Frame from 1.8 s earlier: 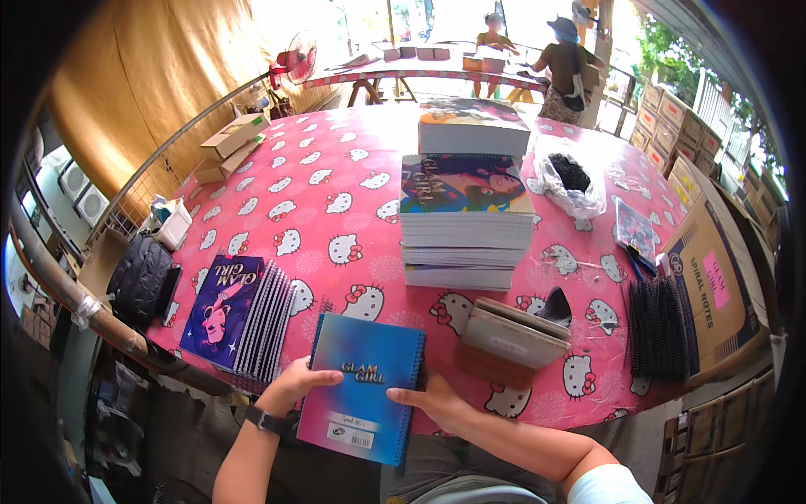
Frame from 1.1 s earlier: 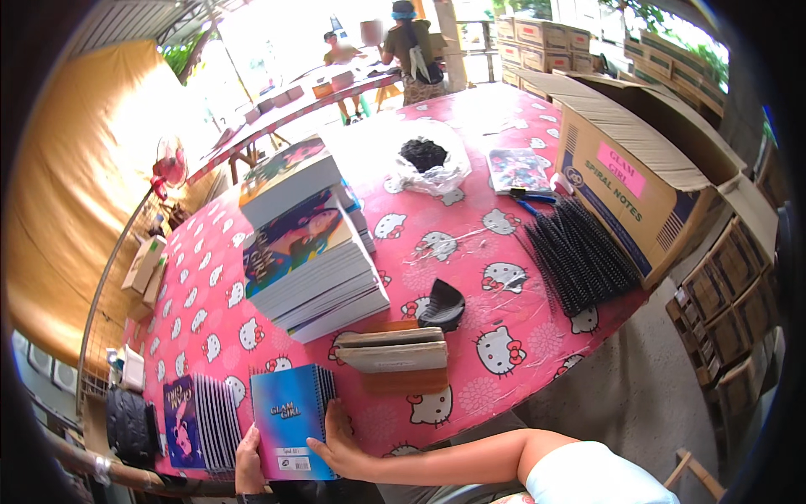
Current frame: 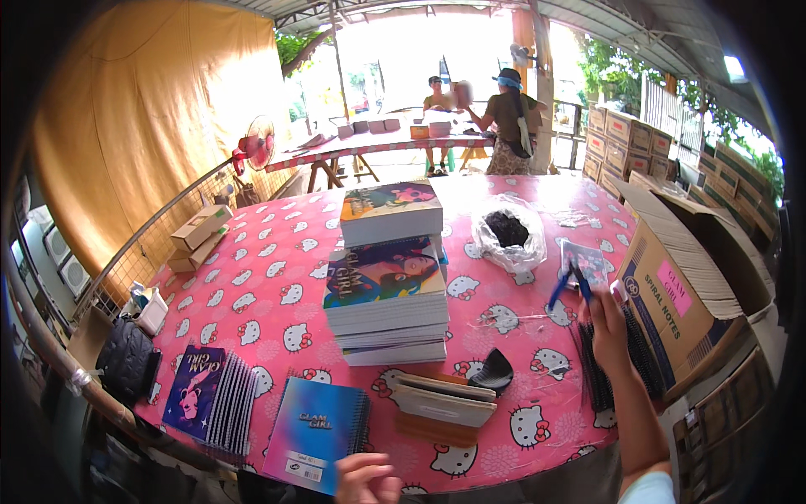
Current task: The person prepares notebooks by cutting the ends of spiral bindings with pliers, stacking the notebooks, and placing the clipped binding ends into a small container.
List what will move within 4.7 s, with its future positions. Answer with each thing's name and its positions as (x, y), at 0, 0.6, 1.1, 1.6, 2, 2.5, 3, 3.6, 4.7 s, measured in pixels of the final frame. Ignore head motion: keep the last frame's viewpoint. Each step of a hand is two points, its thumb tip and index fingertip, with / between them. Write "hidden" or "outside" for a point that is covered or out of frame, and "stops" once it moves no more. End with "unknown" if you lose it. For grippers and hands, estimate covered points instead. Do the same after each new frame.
blue-handled cutting pliers: (570, 280) (457, 472) (419, 479) (383, 487) (384, 488) (388, 489) (389, 487) (387, 485) (454, 476)
bunch of black spiral clippings: hidden hidden hidden hidden hidden outside outside (348, 503) (443, 432)
left hand: (399, 480)/(387, 466) (461, 497)/(455, 472) outside (360, 498)/outside (361, 500)/outside (356, 502)/(349, 502) (358, 503)/(352, 503) (358, 501)/(356, 502) (449, 442)/(454, 425)
right hand: (590, 300)/(587, 302) (443, 495)/(443, 448) (438, 489)/(426, 461) (410, 493)/(392, 466) (407, 493)/(393, 472) (414, 498)/(400, 475) (412, 496)/(401, 475) (416, 492)/(402, 468) (455, 485)/(450, 456)

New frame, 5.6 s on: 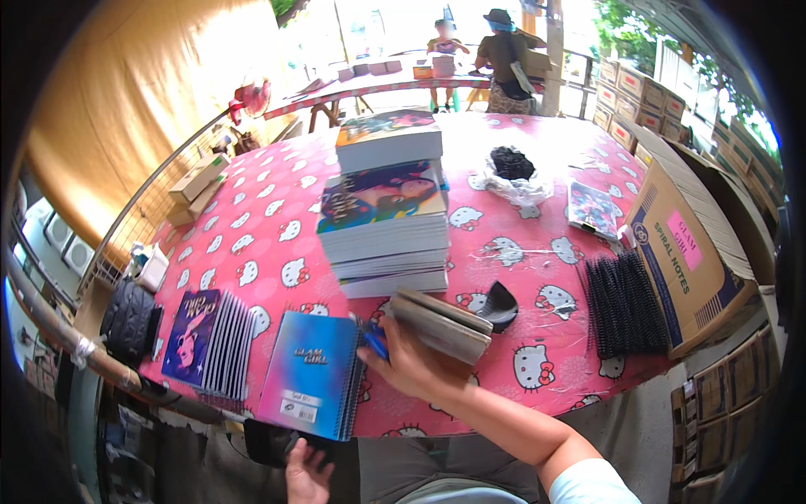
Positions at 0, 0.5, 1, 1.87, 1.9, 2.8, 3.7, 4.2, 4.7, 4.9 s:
stack of blue and pink spiral notebooks: (312, 374) (306, 385) (308, 390) (307, 392) (308, 392) (308, 392) (308, 392) (315, 391) (338, 406) (336, 400)
blue-handled cutting pliers: (373, 340) (365, 332) (356, 459) (353, 470) (354, 470) (361, 473) (372, 478) (535, 346) (531, 354) (531, 354)
left hand: (295, 443)/(300, 441) (302, 435)/(315, 426) (305, 436)/(316, 428) (300, 436)/(311, 427) (300, 437)/(311, 427) (298, 438)/(310, 427) (297, 437)/(311, 426) (316, 440)/(325, 431) (371, 468)/(374, 452) (357, 495)/(335, 455)
right hand: (362, 354)/(381, 336) (352, 345)/(373, 334) (375, 475)/(358, 444) (365, 478)/(352, 449) (364, 480)/(352, 451) (366, 489)/(359, 462) (371, 485)/(367, 477) (531, 366)/(542, 335) (361, 390)/(366, 381) (358, 396)/(365, 355)

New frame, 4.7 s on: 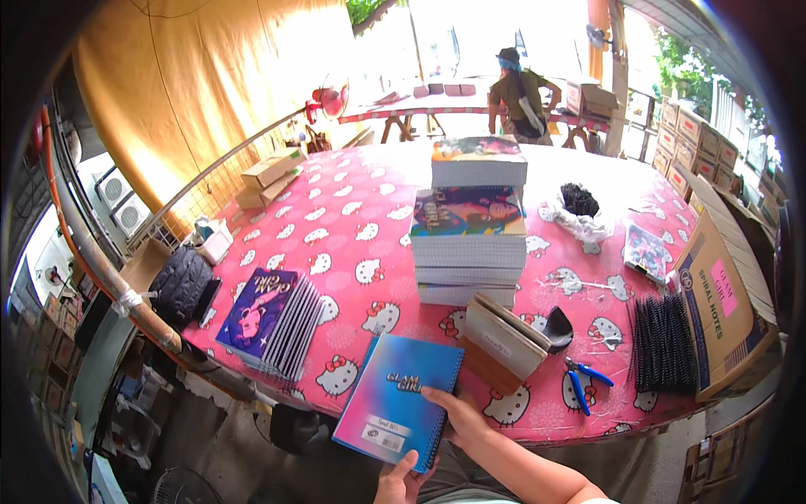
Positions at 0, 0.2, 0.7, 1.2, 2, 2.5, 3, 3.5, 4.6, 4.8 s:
stack of blue and pink spiral notebooks: (401, 398) (405, 391) (385, 369) (387, 384) (371, 380) (402, 382) (388, 378) (373, 347) (409, 380) (391, 363)
left hand: (417, 462)/(420, 450) (404, 484)/(390, 443) (375, 410)/(352, 367) (374, 416)/(329, 386) (380, 413)/(384, 394) (325, 402)/(311, 395) (352, 422)/(346, 409) (318, 375)/(339, 356) (365, 384)/(368, 358) (349, 359)/(364, 328)
right hand: (427, 386)/(428, 381) (428, 389)/(438, 354) (419, 405)/(429, 334) (482, 367)/(444, 384) (446, 352)/(417, 362) (444, 361)/(433, 335) (411, 337)/(396, 321) (404, 361)/(397, 266) (435, 417)/(462, 377) (381, 420)/(424, 386)

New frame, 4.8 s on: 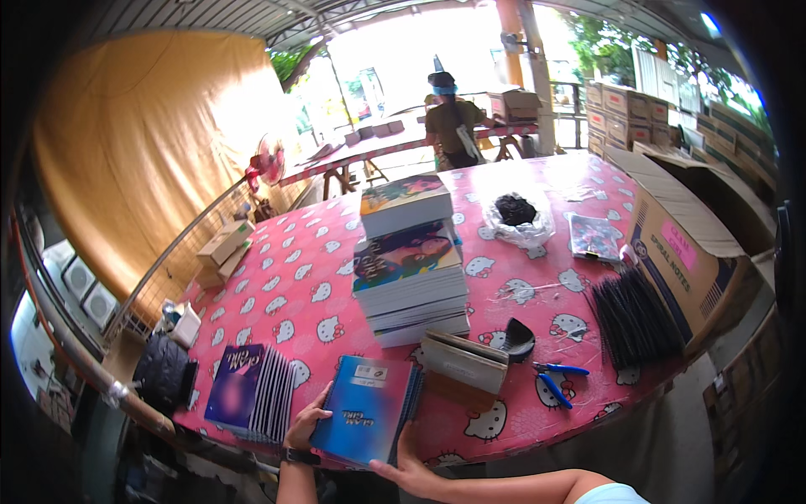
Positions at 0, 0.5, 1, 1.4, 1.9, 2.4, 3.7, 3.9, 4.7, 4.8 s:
blue-handled cutting pliers: (553, 377) (553, 377) (553, 377) (552, 382) (504, 432) (413, 471) (422, 469) stops
left hand: (328, 414)/(337, 383) (295, 415)/(294, 398) unknown
right hand: (371, 462)/(405, 423) outside (538, 449)/(536, 446) (548, 411)/(561, 361) (507, 451)/(496, 431) (436, 477)/(421, 453) (442, 474)/(431, 456) (439, 471)/(429, 454) (446, 471)/(434, 455) (445, 467)/(433, 451)

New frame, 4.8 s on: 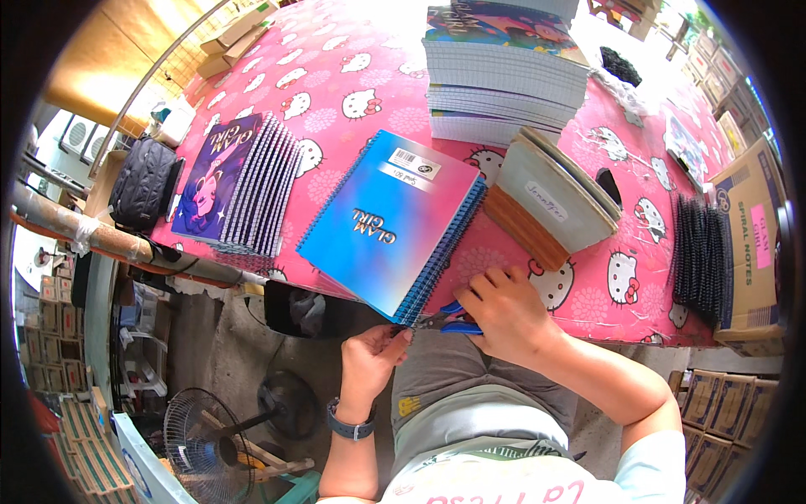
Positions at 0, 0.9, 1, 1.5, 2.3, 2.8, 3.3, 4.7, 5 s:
stack of blue and pink spiral notebooks: (392, 226) (392, 226) (392, 226) (392, 226) (379, 230) (377, 238) (383, 237) stops
blue-handled cutting pliers: (450, 319) (485, 266) (490, 261) (508, 266) (508, 266) (508, 266) (507, 280) (424, 362) (422, 357)
bunch of black spiral clippings: (394, 333) (397, 336) (437, 337) (665, 237) hidden hidden hidden hidden hidden
left hand: (408, 332)/(407, 334) (411, 344)/(410, 343) (446, 345)/(443, 330) (490, 309)/(483, 270) (351, 308)/(359, 298) (344, 307)/(371, 297) (350, 301)/(369, 288) (353, 301)/(373, 291) (356, 302)/(375, 291)
right hand: (476, 328)/(470, 303) (492, 294)/(500, 260) (493, 283)/(503, 236) (685, 213)/(670, 216) (483, 241)/(487, 188) (460, 222)/(473, 192) (510, 309)/(511, 265) (425, 378)/(412, 344) (426, 374)/(416, 340)

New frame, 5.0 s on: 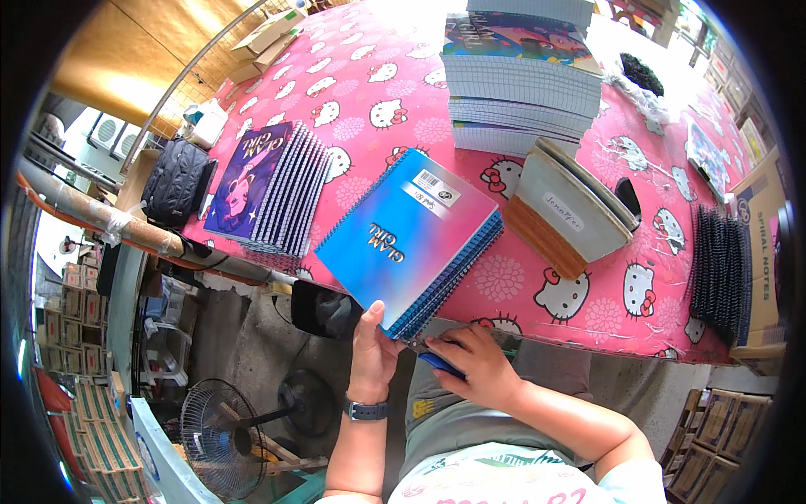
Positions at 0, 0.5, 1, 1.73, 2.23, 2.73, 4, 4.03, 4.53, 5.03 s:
stack of blue and pink spiral notebooks: (408, 242) (408, 242) (407, 242) (416, 247) (457, 268) (448, 257) (441, 226) (444, 224) (431, 258) (354, 197)
blue-handled cutting pliers: (436, 359) (440, 359) (442, 359) (637, 279) (645, 279) stops
left hand: (376, 303)/(395, 294) (375, 303)/(394, 294) (373, 303)/(394, 293) (390, 310)/(418, 295) (440, 390)/(438, 355) (411, 266)/(388, 208) (423, 278)/(391, 227) (422, 279)/(386, 228) (349, 323)/(333, 273) (338, 257)/(320, 222)
right hand: (440, 376)/(432, 342) (442, 374)/(434, 346) (448, 377)/(438, 350) (620, 280)/(642, 254) (496, 256)/(498, 236) (483, 289)/(488, 216) (466, 279)/(485, 201) (468, 283)/(482, 205) (489, 230)/(463, 242) (423, 185)/(412, 170)

